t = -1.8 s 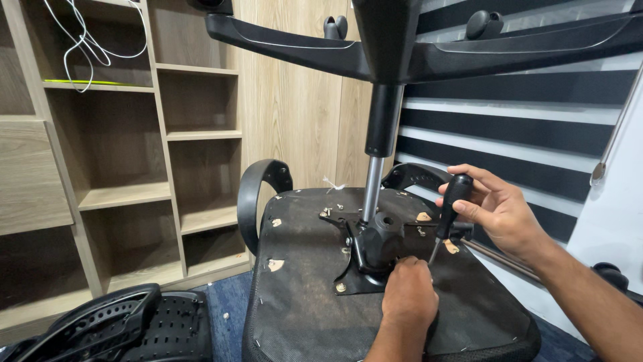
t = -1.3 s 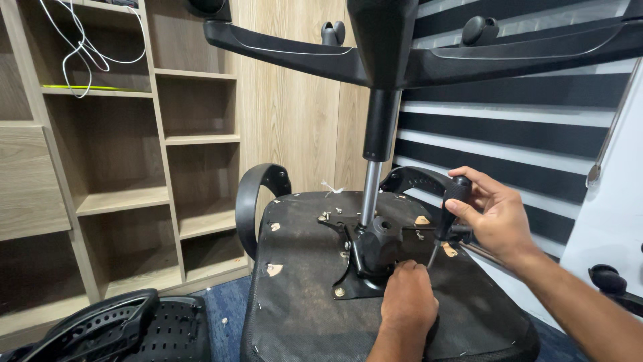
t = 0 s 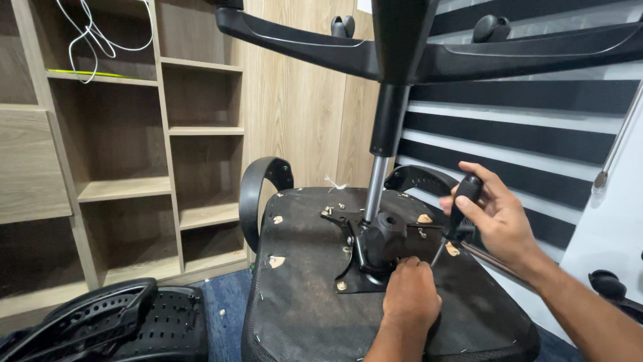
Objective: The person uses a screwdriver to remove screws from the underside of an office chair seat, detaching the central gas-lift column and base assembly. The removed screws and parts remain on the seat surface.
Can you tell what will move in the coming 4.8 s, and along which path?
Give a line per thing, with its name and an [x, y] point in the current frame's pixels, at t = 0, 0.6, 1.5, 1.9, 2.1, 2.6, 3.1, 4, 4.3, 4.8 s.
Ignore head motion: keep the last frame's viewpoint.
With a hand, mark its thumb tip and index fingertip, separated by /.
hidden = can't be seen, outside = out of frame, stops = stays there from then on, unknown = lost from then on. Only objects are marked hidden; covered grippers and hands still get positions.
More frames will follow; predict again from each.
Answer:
right hand: [458, 200]/[459, 165] [461, 198]/[470, 172] [459, 203]/[466, 171] [458, 205]/[473, 181] [471, 200]/[466, 166] [469, 200]/[464, 167] [458, 205]/[456, 173] [468, 202]/[465, 165] [460, 209]/[459, 180] [459, 214]/[459, 182]

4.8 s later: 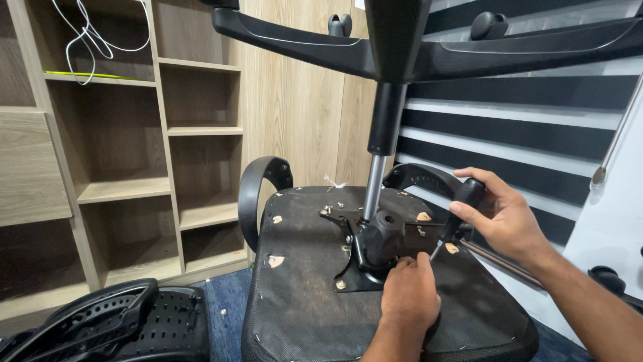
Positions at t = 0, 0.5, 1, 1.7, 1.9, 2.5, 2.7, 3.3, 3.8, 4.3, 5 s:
right hand: [457, 211]/[457, 179] [455, 212]/[453, 183] [457, 207]/[455, 184] [468, 208]/[459, 175] [460, 207]/[458, 186] [466, 202]/[458, 176] [480, 200]/[460, 172] [465, 204]/[454, 173] [473, 200]/[462, 170] [470, 196]/[467, 170] [470, 201]/[462, 168]

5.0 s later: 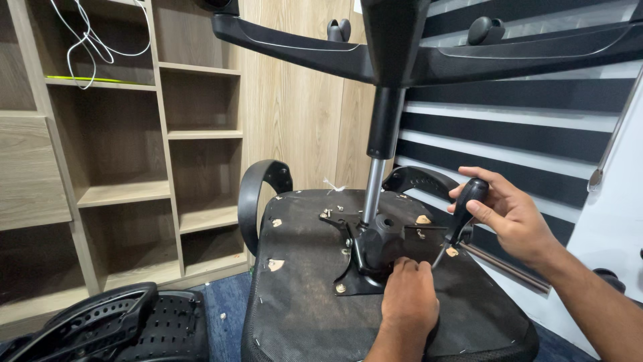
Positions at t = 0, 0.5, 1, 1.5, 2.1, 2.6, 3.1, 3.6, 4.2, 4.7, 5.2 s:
black-handled screwdriver: [460, 218] [454, 219] [449, 221] [448, 220] [449, 220] [457, 216] [449, 218] [445, 215] [449, 216] [459, 218] [461, 219]
right hand: [470, 205]/[461, 172] [467, 209]/[458, 172] [450, 210]/[446, 177] [455, 214]/[445, 177] [454, 210]/[446, 180] [452, 204]/[465, 168] [453, 211]/[448, 175] [442, 204]/[445, 175] [449, 205]/[450, 168] [466, 203]/[461, 176] [457, 208]/[460, 181]

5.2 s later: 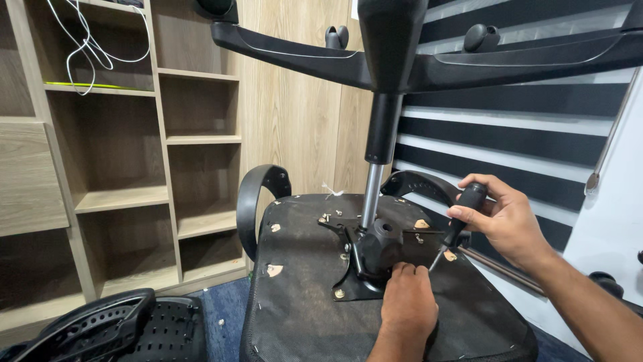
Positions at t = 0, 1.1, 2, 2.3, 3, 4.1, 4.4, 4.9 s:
black-handled screwdriver: [458, 222] [446, 220] [437, 218] stops
right hand: [454, 211]/[456, 185] [439, 210]/[442, 182] [429, 207]/[430, 174] [434, 209]/[432, 170] [444, 204]/[431, 171] [434, 207]/[435, 175] stops

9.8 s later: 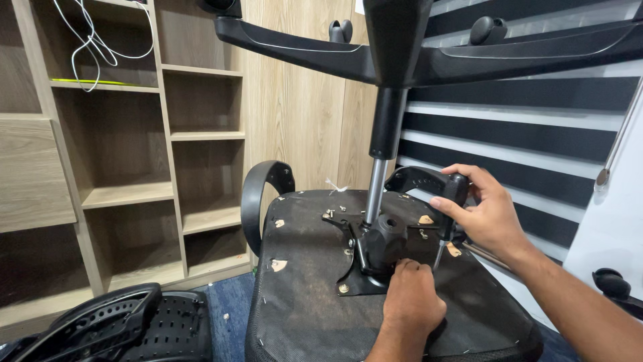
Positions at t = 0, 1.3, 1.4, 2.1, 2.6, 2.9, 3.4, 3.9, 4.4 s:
black-handled screwdriver: [449, 217] [445, 214] [447, 214] [458, 216] [464, 218] [465, 217] [467, 216] [463, 216] [458, 217]
right hand: [436, 204]/[443, 175] [444, 200]/[446, 166] [441, 201]/[444, 166] [456, 201]/[460, 173] [462, 202]/[470, 174] [472, 202]/[472, 168] [475, 201]/[475, 171] [472, 206]/[473, 167] [467, 203]/[463, 166]

